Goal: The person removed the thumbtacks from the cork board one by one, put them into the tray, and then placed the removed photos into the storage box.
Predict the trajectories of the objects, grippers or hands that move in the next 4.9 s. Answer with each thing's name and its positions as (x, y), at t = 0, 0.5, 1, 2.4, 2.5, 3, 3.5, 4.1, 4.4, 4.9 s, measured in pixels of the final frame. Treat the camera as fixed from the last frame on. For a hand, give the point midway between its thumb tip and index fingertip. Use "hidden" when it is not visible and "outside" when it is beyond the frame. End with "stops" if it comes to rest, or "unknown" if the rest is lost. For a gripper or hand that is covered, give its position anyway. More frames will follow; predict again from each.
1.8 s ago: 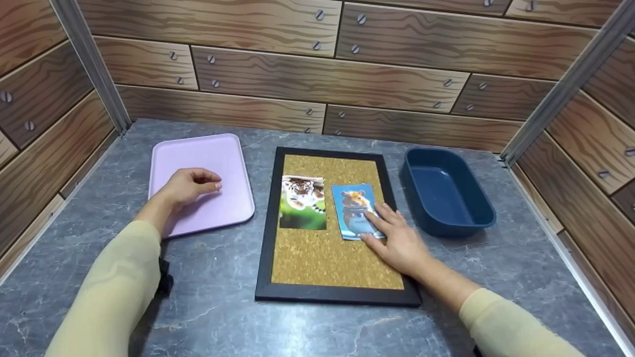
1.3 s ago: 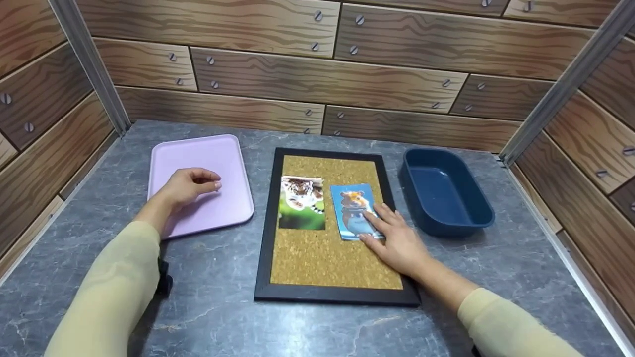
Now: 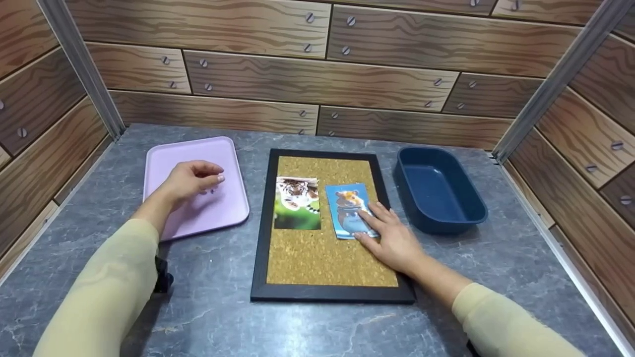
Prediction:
left hand: (236, 180) (265, 179) (300, 183) (344, 196) (344, 195) (343, 195) (341, 196) (342, 197) (344, 197) (348, 195)

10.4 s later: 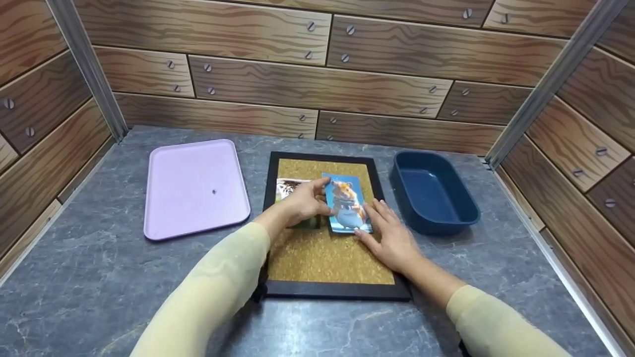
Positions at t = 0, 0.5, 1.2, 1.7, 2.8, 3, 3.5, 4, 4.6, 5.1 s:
blue hamster photo: (346, 204) (345, 201) (343, 200) (347, 196) (366, 187) (373, 186) (386, 185) (398, 182) (402, 181) (415, 179)
left hand: (342, 199) (339, 197) (337, 195) (341, 192) (357, 182) (364, 182) (376, 181) (387, 179) (390, 177) (403, 177)
right hand: (368, 221) (371, 219) (411, 196) (446, 190) (466, 210) stops

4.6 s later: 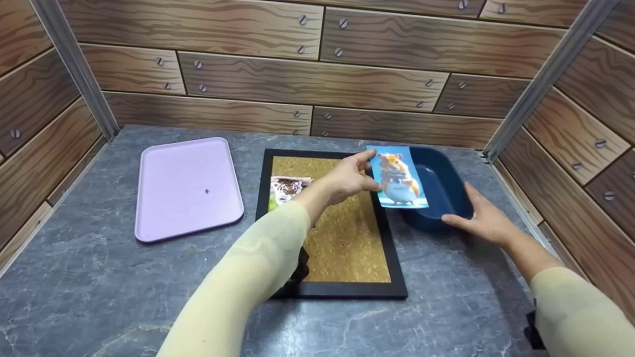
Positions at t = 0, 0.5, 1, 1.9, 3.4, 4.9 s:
blue hamster photo: (398, 178) (411, 175) (420, 173) (426, 180) (420, 188) (421, 194)
left hand: (386, 174) (399, 173) (409, 171) (420, 178) (424, 183) (426, 182)

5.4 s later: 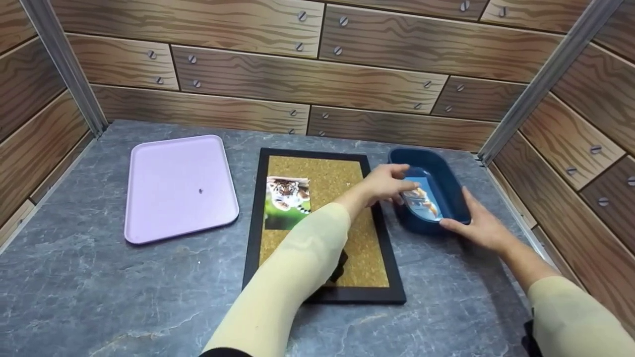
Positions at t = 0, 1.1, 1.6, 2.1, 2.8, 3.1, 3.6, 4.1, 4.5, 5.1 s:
left hand: (419, 180) (394, 161) (366, 155) (342, 153) (314, 165) (306, 172) (296, 179) (290, 185) (288, 183) (289, 179)

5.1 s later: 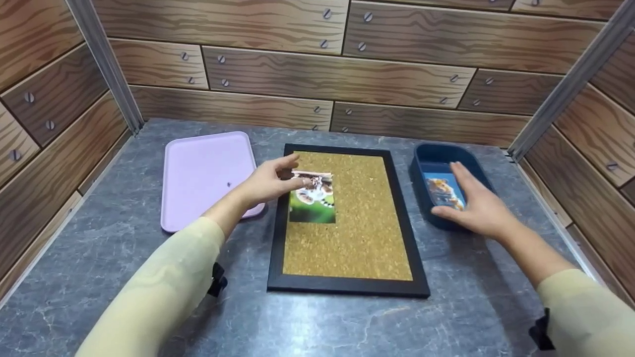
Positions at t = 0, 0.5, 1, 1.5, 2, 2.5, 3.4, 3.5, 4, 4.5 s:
left hand: (314, 173) (315, 172) (319, 174) (322, 171) (328, 171) (327, 175) (329, 178) (329, 178) (331, 174) (329, 181)
right hand: (449, 190) (406, 195) (361, 215) (335, 227) (333, 231) stops

